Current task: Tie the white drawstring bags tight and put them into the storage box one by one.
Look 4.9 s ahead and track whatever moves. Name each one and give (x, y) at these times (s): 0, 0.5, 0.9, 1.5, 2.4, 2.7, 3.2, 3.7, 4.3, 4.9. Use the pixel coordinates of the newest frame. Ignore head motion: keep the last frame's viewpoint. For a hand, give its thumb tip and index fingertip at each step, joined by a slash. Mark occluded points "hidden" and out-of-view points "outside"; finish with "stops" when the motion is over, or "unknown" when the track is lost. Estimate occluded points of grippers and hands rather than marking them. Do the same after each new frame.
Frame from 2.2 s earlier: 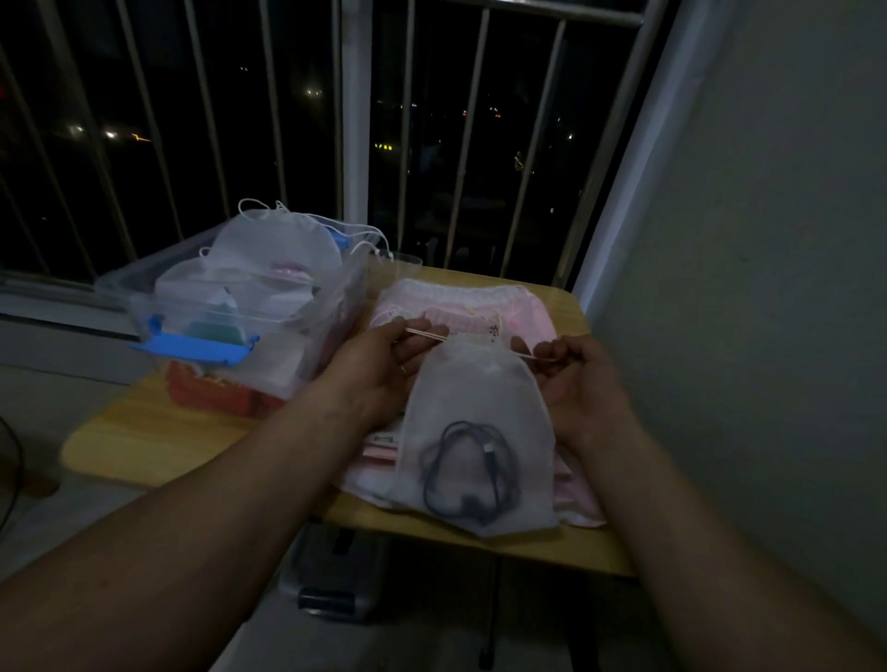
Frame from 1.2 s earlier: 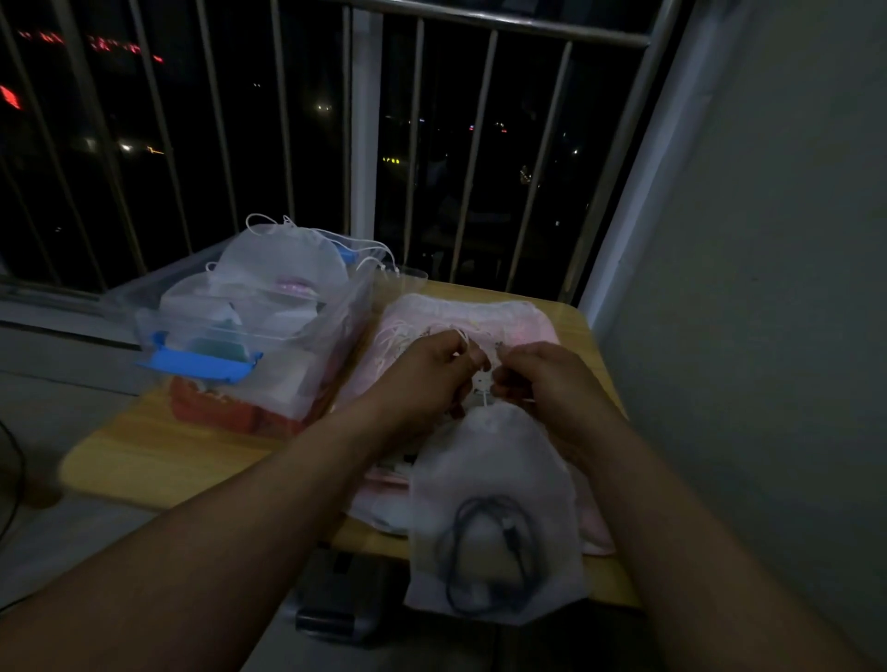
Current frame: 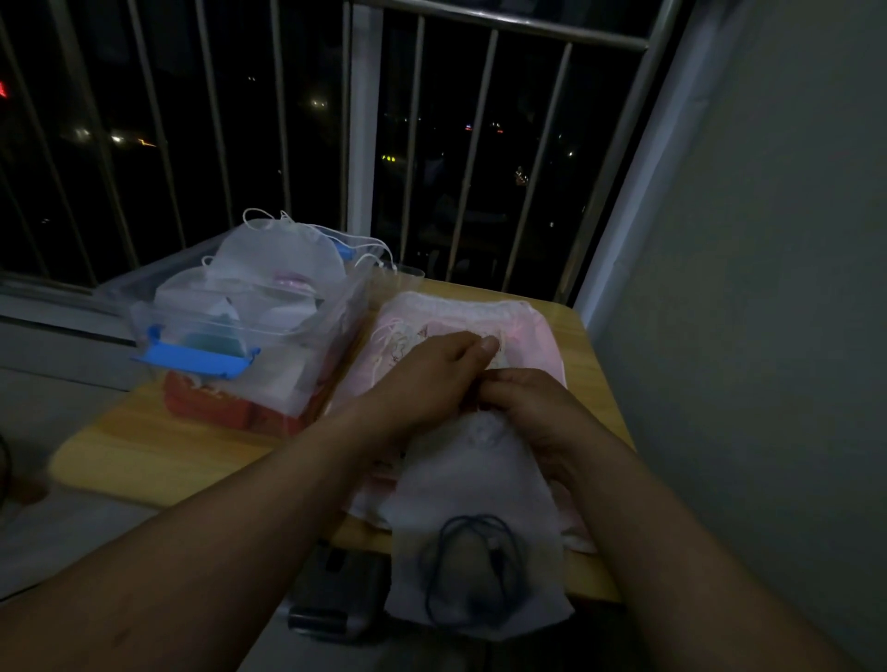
white drawstring bag with black cable: (475, 527) (468, 505) (469, 505) (471, 514) (472, 506) (471, 507) (476, 507) (476, 498) (470, 500) (477, 477)
left hand: (493, 334)/(484, 374) (482, 366)/(475, 384) (480, 375)/(470, 391) (471, 369)/(463, 378) (469, 384)/(462, 389) (479, 379)/(476, 385) (481, 380)/(465, 404) (478, 380)/(474, 386) (472, 373)/(464, 388) (460, 358)/(450, 374)
right hand: (470, 396)/(457, 401) (485, 374)/(487, 379) (483, 373)/(490, 386) (474, 391)/(475, 393) (479, 384)/(477, 381) (482, 376)/(477, 378) (480, 369)/(479, 377) (484, 361)/(481, 358) (479, 366)/(473, 365) (507, 356)/(497, 368)

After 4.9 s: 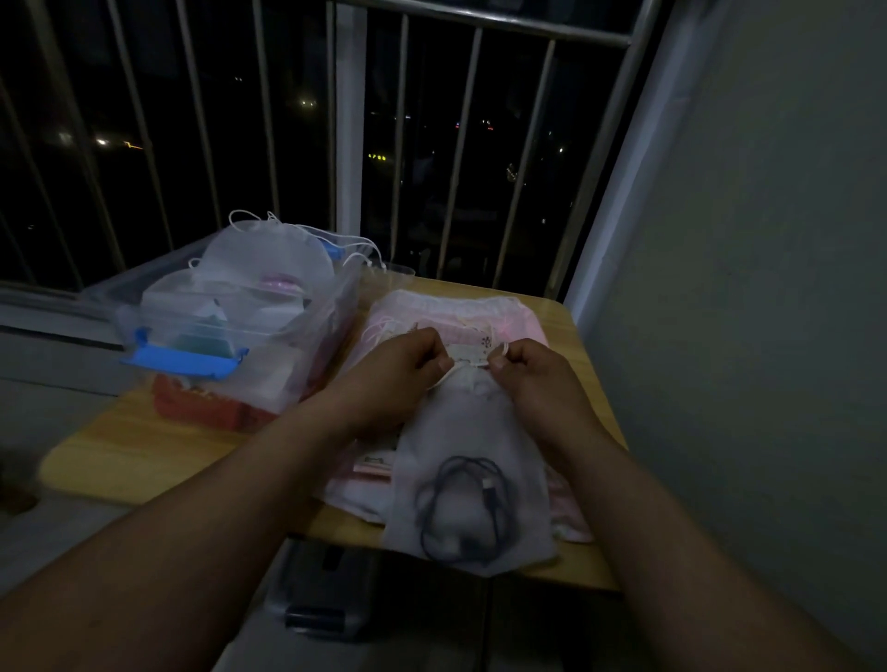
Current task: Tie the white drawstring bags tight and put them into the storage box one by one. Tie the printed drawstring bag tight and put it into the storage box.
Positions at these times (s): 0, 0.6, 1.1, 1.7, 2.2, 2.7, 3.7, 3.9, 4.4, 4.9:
white drawstring bag with black cable: (468, 474) (473, 450) (459, 388) (368, 205) (239, 281) stops
cream cat-print drawstring bag: (460, 355) (460, 355) (460, 355) (460, 355) (460, 355) (460, 355) (450, 394) (459, 383) (453, 465) (460, 446)
left hand: (449, 357)/(439, 373) (456, 364)/(454, 398) (398, 319)/(418, 335) (379, 341)/(403, 360) (382, 334)/(409, 355) (385, 363)/(392, 349) (400, 365)/(388, 341) (401, 361)/(398, 361) (411, 369)/(404, 379) (425, 347)/(425, 367)
right hand: (495, 353)/(486, 365) (511, 343)/(505, 366) (498, 360)/(484, 368) (413, 181)/(396, 175) (371, 282)/(363, 299) (496, 369)/(489, 387) (488, 403)/(486, 404) (504, 380)/(491, 390) (503, 395)/(497, 407) (501, 343)/(484, 355)

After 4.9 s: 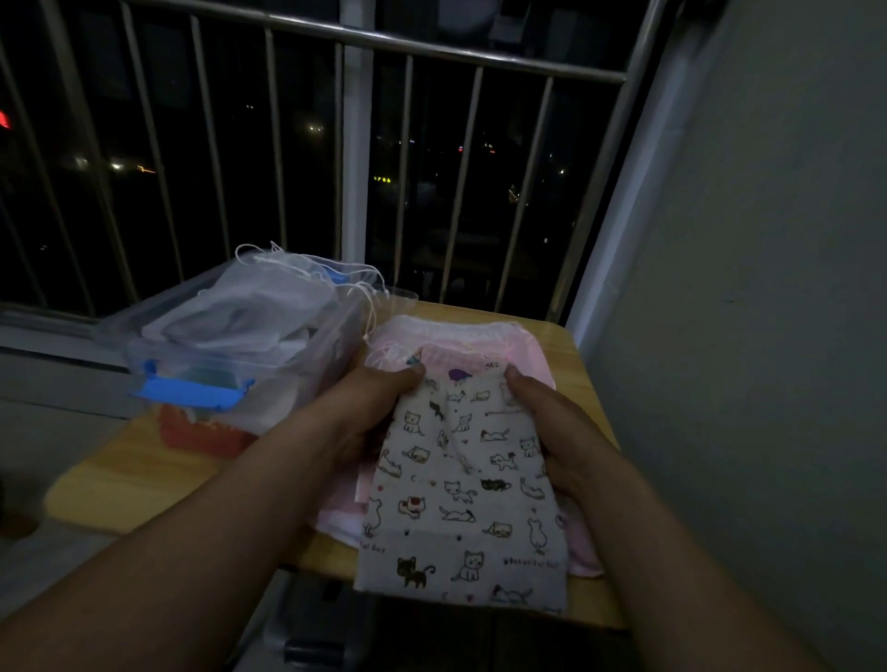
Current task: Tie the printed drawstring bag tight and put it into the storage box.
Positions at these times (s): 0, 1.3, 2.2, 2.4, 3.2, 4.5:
cream cat-print drawstring bag: (463, 488) (463, 494) (464, 521) (470, 524) (482, 517) (470, 521)
left hand: (429, 375)/(429, 394) (382, 352)/(422, 352) (468, 370)/(463, 404) (508, 403)/(474, 439) (458, 341)/(465, 390) (460, 386)/(456, 392)
right hand: (504, 370)/(488, 382) (539, 383)/(530, 379) (527, 375)/(522, 375) (504, 329)/(486, 333) (476, 396)/(461, 402) (468, 396)/(465, 419)

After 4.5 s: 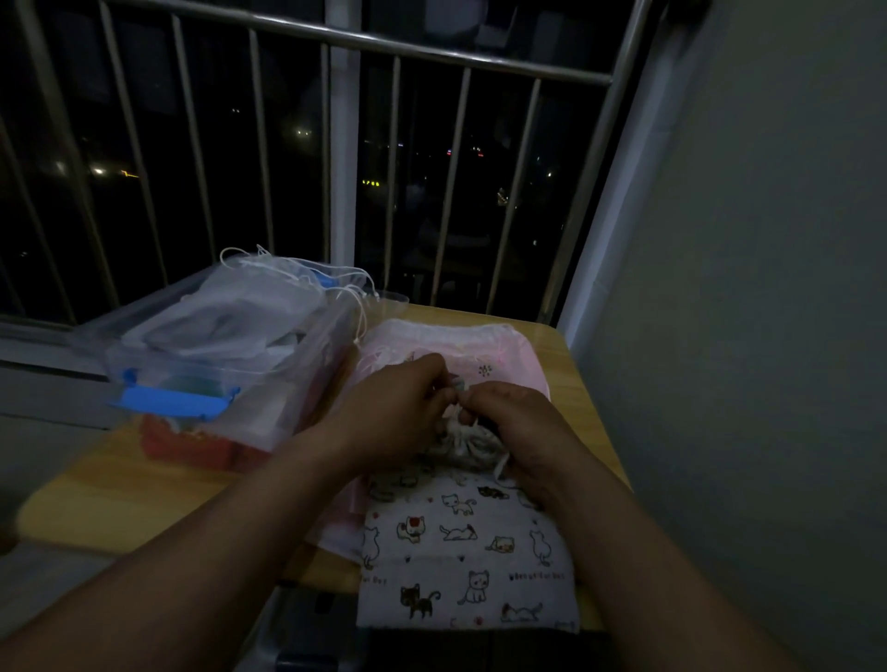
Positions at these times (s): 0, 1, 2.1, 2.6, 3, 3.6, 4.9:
cream cat-print drawstring bag: (466, 527) (468, 525) (469, 529) (466, 513) (468, 505) (469, 469) (441, 364)
left hand: (453, 387)/(448, 393) (460, 402)/(451, 410) (461, 395)/(455, 418) (452, 380)/(435, 402) (445, 368)/(439, 400) (420, 399)/(449, 392) (428, 333)/(441, 315)
right hand: (461, 397)/(459, 420) (460, 394)/(457, 397) (462, 391)/(455, 390) (479, 382)/(467, 397) (494, 368)/(483, 381) (514, 394)/(497, 391) (506, 339)/(431, 378)

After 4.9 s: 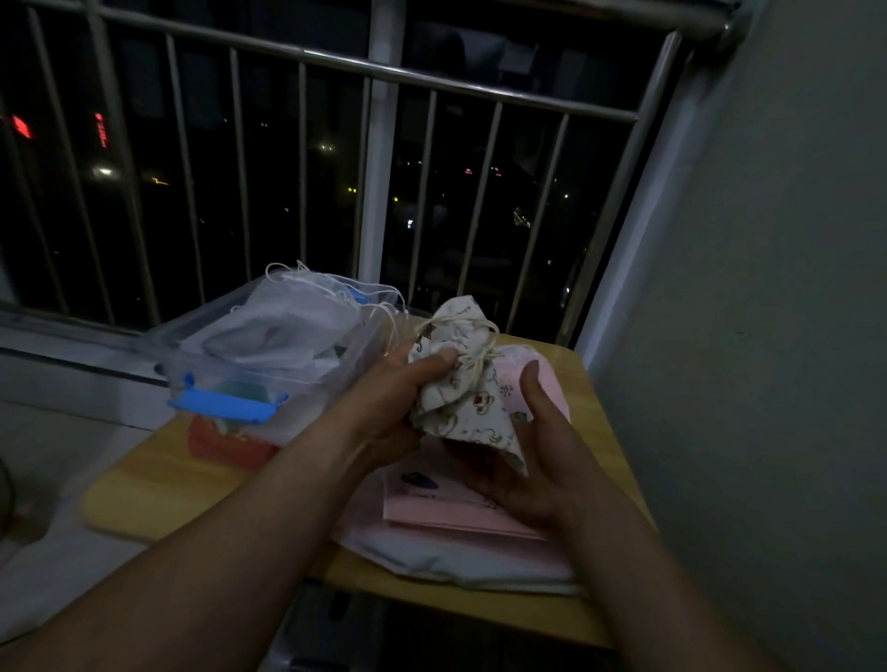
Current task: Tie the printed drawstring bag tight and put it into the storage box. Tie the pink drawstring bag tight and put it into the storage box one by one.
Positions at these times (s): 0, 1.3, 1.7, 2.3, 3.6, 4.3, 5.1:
cream cat-print drawstring bag: (464, 384) (299, 306) stops
pink strawberry-print drawstring bag: (450, 471) (450, 471) (450, 471) (450, 471) (500, 522) (478, 530) (476, 554)
right hand: (530, 363)/(456, 396) (287, 335)/(309, 339) (379, 302)/(371, 296) (523, 435)/(525, 419) (529, 423)/(517, 429) (531, 402)/(512, 416) (568, 405)/(587, 425)

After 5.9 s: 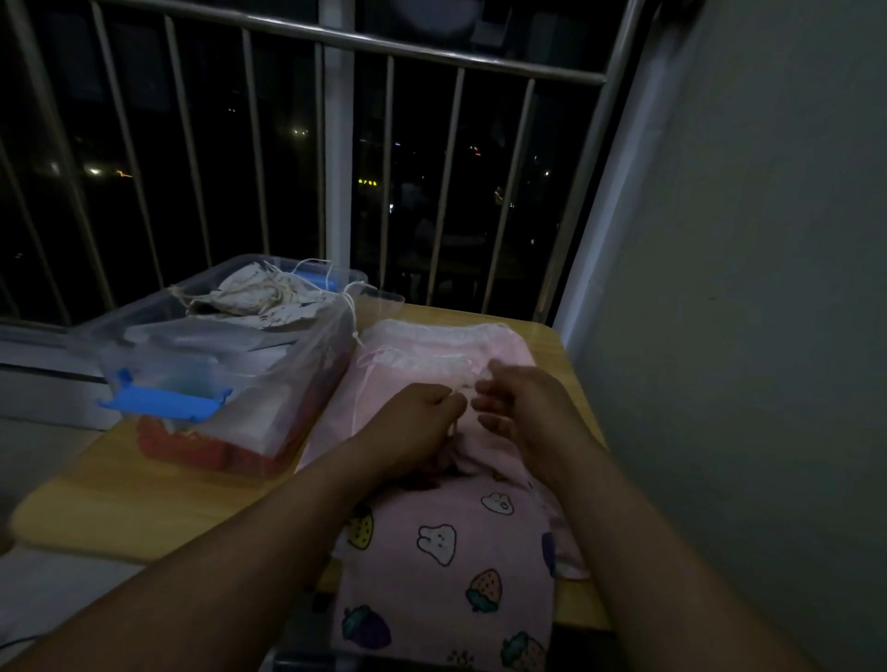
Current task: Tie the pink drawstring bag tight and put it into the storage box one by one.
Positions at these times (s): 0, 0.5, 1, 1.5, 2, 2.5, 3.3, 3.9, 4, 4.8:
pink strawberry-print drawstring bag: (446, 557) (446, 554) (439, 565) (441, 562) (443, 556) (444, 557) (447, 560) (451, 556) (451, 558) (460, 536)
left hand: (458, 394)/(447, 428) (442, 369)/(444, 400) (429, 334)/(460, 346) (451, 384)/(482, 385) (454, 390)/(436, 408) (457, 415)/(446, 421) (454, 423)/(438, 429) (457, 412)/(442, 427) (458, 408)/(447, 426) (432, 398)/(431, 417)
right hand: (488, 366)/(474, 377) (458, 408)/(448, 415) (434, 428)/(426, 443) (460, 416)/(449, 436) (463, 409)/(455, 424) (460, 415)/(453, 420) (460, 408)/(455, 412) (462, 398)/(452, 409) (464, 398)/(454, 410) (483, 397)/(474, 409)

